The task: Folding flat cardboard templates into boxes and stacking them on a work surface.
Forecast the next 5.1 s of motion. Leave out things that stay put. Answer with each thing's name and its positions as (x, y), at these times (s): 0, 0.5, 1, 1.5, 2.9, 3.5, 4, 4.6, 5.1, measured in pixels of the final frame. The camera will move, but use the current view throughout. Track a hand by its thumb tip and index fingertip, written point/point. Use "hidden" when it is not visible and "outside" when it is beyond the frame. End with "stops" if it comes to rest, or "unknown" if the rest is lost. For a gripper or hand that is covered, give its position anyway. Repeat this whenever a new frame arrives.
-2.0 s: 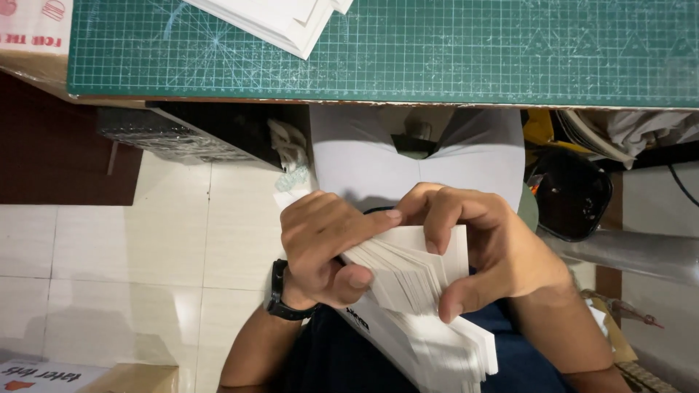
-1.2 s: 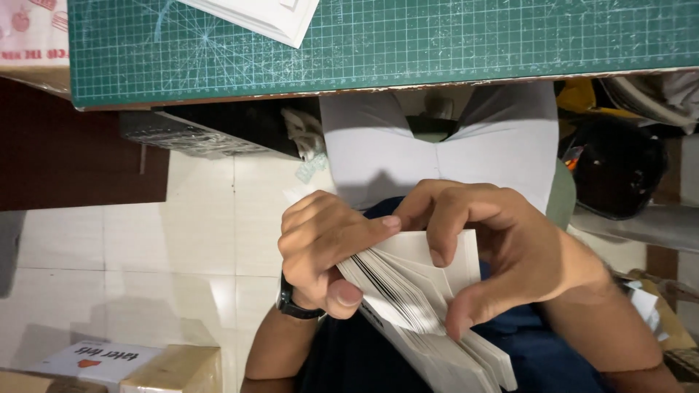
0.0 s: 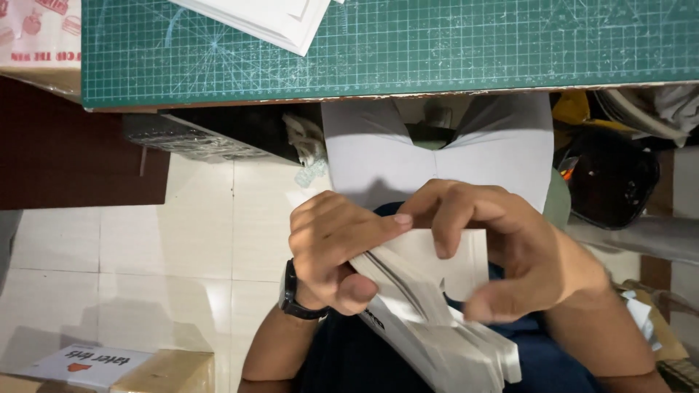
thick stack of white cardboard templates: (421, 306) (413, 304) (414, 304) (415, 304) (416, 303) (414, 302) (423, 297) (445, 282) (458, 278)
left hand: (363, 287)/(403, 222) (356, 288)/(398, 222) (356, 290)/(397, 223) (363, 290)/(404, 218) (367, 291)/(406, 220) (365, 290)/(404, 221) (377, 275)/(419, 212) (405, 250)/(449, 201) (433, 240)/(477, 198)
right hand: (465, 305)/(451, 258) (451, 317)/(446, 253) (451, 299)/(446, 237) (457, 323)/(455, 244) (445, 317)/(456, 258) (444, 289)/(453, 243) (444, 319)/(459, 252) (457, 302)/(485, 247) (481, 286)/(498, 243)

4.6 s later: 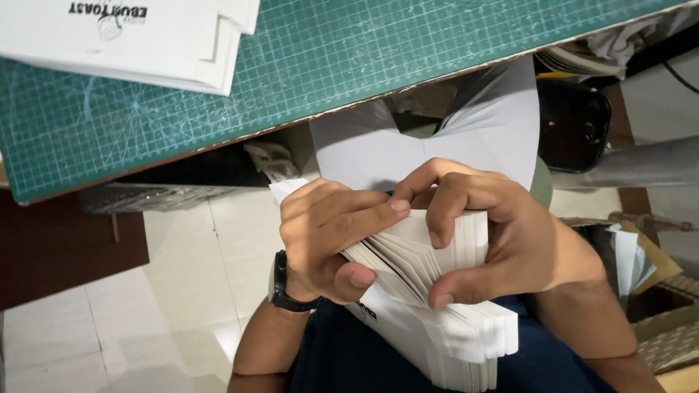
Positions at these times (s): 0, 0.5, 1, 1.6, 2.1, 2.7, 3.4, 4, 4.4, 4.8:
thick stack of white cardboard templates: (415, 290) (426, 284) (421, 279) (415, 299) (399, 318) (392, 331) (393, 333) stops
left hand: (365, 273)/(401, 207) (388, 256)/(428, 197) (387, 256)/(426, 197) (377, 279)/(415, 214) (358, 301)/(396, 228) (359, 316)/(388, 243) (356, 321)/(387, 246) stops
right hand: (432, 306)/(446, 244) (450, 284)/(457, 237) (442, 299)/(457, 239) (439, 308)/(447, 253) (426, 283)/(416, 261) (417, 325)/(422, 267) (415, 323)/(420, 273) (417, 352)/(412, 280) (410, 334)/(410, 279) (410, 325)/(412, 278)

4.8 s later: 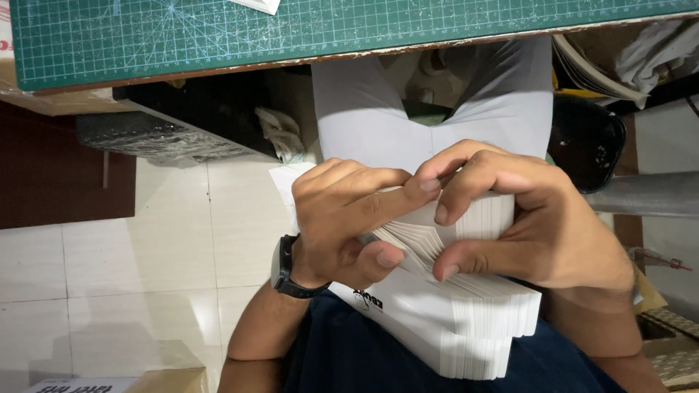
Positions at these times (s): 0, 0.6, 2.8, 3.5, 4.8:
thick stack of white cardboard templates: (426, 278) (427, 280) outside outside outside
left hand: (394, 253)/(432, 182) (391, 264)/(434, 192) outside (179, 33)/(179, 10) outside
right hand: (435, 277)/(449, 224) (442, 238)/(445, 175) outside outside outside

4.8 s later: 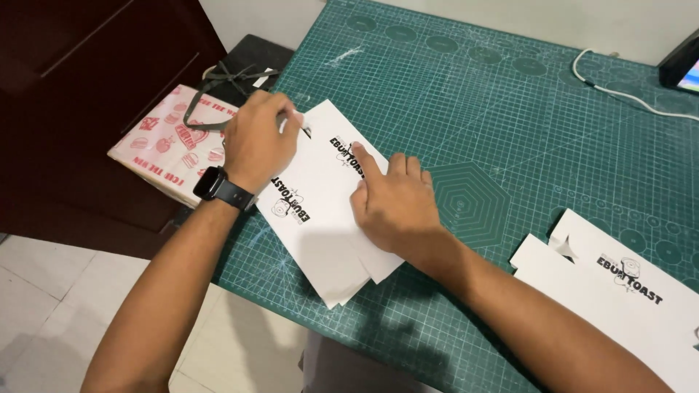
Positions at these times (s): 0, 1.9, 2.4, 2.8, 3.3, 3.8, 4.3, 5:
thick stack of white cardboard templates: (333, 202) (328, 184) (352, 165) (371, 169) (357, 171) (378, 165) (381, 155) (375, 155)
right hand: (366, 186)/(358, 150) (356, 157)/(363, 159) (352, 176)/(336, 76) (375, 169)/(381, 139) (390, 191)/(436, 129) (480, 188)/(564, 123) (491, 184)/(509, 138) (492, 182)/(501, 137)

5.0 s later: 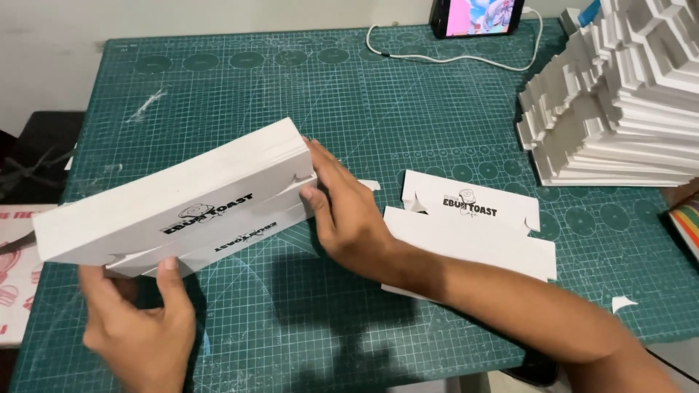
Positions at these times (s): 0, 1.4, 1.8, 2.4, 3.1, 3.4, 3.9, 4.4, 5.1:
thick stack of white cardboard templates: (188, 207) (214, 199) (186, 216) (208, 206) (208, 210) (216, 188) (254, 71) (284, 56) (280, 59)
left hand: (163, 261)/(94, 245) (56, 196)/(59, 189) (44, 224)/(36, 215) (124, 299)/(72, 243) (151, 271)/(116, 252) (142, 251)/(95, 227) (186, 79)/(148, 50) (222, 52)/(195, 35) (235, 108)/(221, 80)
right hand: (310, 186)/(301, 141) (311, 180)/(309, 148) (313, 181)/(306, 156) (313, 180)/(307, 153) (315, 190)/(325, 134) (309, 174)/(311, 137) (316, 50)/(333, 34) (338, 41)/(356, 28) (333, 42)/(349, 28)

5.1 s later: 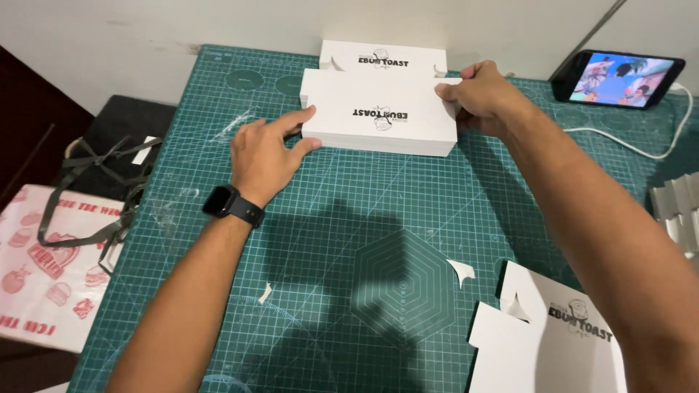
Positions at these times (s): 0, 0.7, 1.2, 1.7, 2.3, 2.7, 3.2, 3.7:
thin stack of white cardboard templates: (546, 349) (546, 349) (557, 362) (583, 383) outside outside outside outside
left hand: (318, 141)/(310, 109) (317, 133)/(292, 82) unknown
right hand: (440, 88)/(462, 75) (565, 280)/(567, 222) (559, 374)/(576, 290) outside/(629, 317) outside/(676, 379) outside/(675, 376) outside outside

